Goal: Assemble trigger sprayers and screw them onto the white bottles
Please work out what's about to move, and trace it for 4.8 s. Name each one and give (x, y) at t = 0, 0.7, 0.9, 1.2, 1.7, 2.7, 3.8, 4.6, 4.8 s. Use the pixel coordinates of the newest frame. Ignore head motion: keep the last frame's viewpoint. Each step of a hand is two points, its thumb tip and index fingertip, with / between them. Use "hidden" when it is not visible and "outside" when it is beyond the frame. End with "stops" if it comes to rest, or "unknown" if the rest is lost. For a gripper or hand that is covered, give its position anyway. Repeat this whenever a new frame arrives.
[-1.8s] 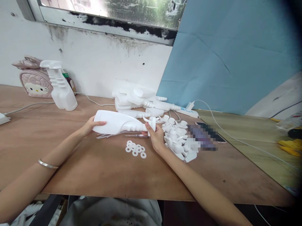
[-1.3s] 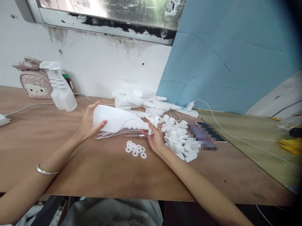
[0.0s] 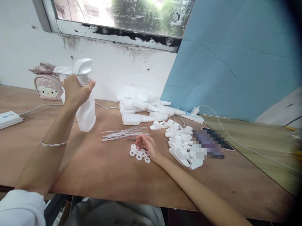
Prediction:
white spray bottle with trigger head: (85, 100) (91, 104) (92, 102) (92, 100) (90, 97) hidden (83, 97) stops
white trigger sprayer head: (156, 126) (156, 126) (156, 126) (156, 126) (156, 126) (156, 126) (150, 129) (135, 142) (133, 146)
white ring washer: hidden hidden hidden hidden hidden hidden (132, 147) (126, 137) (129, 142)
left hand: (94, 81)/(90, 83) (98, 97)/(89, 92) (99, 104)/(88, 98) (97, 111)/(86, 102) (91, 114)/(84, 112) unknown
right hand: (143, 135)/(137, 139) (141, 135)/(137, 140) (141, 136)/(137, 140) (140, 136)/(137, 140) (140, 137)/(137, 140) (146, 134)/(145, 137) (151, 133)/(150, 128) (137, 145)/(139, 135) (132, 149)/(130, 139)

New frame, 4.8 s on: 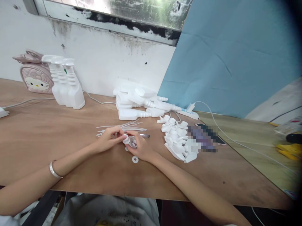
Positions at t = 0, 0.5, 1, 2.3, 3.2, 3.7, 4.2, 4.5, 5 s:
thin white dip tube: hidden hidden hidden hidden hidden hidden hidden (124, 128) (123, 108)
left hand: (126, 135)/(122, 139) (128, 138)/(122, 140) (128, 138)/(124, 138) (127, 146)/(125, 143) (128, 147)/(127, 141) (128, 147)/(127, 142) (114, 132)/(111, 132) (111, 130)/(109, 133) (123, 128)/(121, 130)
right hand: (128, 144)/(127, 133) (128, 145)/(125, 134) (128, 144)/(127, 136) (128, 147)/(127, 145) (128, 148)/(129, 137) stops

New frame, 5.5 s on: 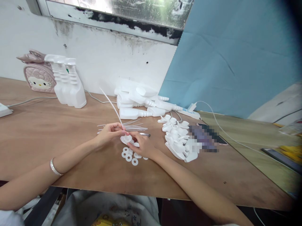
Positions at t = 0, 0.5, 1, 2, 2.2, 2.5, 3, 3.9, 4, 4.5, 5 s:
thin white dip tube: (113, 106) (110, 108) (112, 107) (114, 105) (119, 104) (125, 105) (127, 104) (138, 109) stops
left hand: (126, 132)/(125, 131) (127, 132)/(127, 132) (127, 132)/(126, 132) (129, 133)/(126, 136) (131, 133)/(127, 136) (131, 133)/(128, 136) (131, 133)/(128, 137) (130, 136)/(127, 139) (130, 136)/(127, 139) (130, 136)/(130, 134) (119, 118)/(124, 111)

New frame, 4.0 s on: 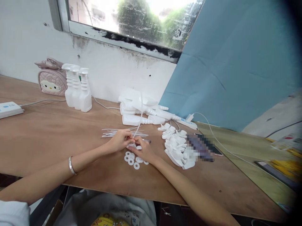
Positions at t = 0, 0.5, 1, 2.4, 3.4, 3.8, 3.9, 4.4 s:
white plastic bottle: (134, 120) (134, 120) (135, 120) (104, 108) (98, 105) (97, 104) (97, 106) (108, 112)
white trigger sprayer head: (133, 146) (133, 144) (133, 144) hidden (149, 133) stops
thin white dip tube: (142, 115) (140, 116) (140, 114) hidden (134, 112) (133, 113) (132, 114) (135, 125)
left hand: (134, 140)/(131, 143) (134, 140)/(134, 138) (123, 123)/(128, 117) (99, 114)/(92, 109) (93, 111)/(84, 105) (91, 111)/(84, 106) (91, 111)/(85, 105) (99, 114)/(98, 107)

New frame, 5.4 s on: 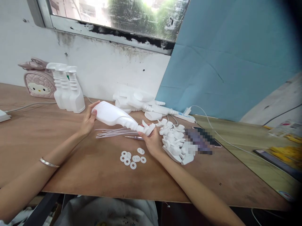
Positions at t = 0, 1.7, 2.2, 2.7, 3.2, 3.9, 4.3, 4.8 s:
white plastic bottle: (114, 116) (116, 116) (116, 116) (116, 116) (115, 116) (114, 126) (101, 124) (89, 98)
white trigger sprayer head: (148, 129) hidden (149, 129) (149, 129) (149, 128) (145, 130) (142, 134) (94, 63)
left hand: (97, 110)/(99, 103) (102, 116)/(97, 112) (102, 117)/(96, 113) (102, 116)/(96, 112) (98, 111)/(96, 110) (110, 124)/(104, 104) (132, 132)/(142, 124) (105, 80)/(95, 67)

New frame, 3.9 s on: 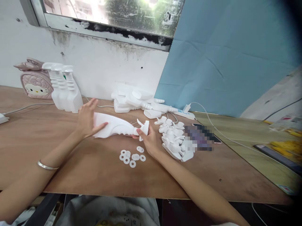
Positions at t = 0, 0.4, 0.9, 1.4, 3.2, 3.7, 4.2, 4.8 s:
white plastic bottle: (111, 126) (97, 124) (85, 97) hidden (82, 99) stops
white trigger sprayer head: (143, 129) (139, 132) (89, 62) hidden (79, 73) stops
left hand: (108, 124)/(102, 103) (130, 131)/(140, 123) (100, 78)/(90, 65) unknown
right hand: (138, 129)/(141, 125) (134, 134)/(137, 128) (136, 138)/(132, 135) (119, 163)/(117, 156) (118, 162)/(117, 156) (157, 132)/(155, 129) (169, 133)/(169, 131) (167, 134)/(167, 133)

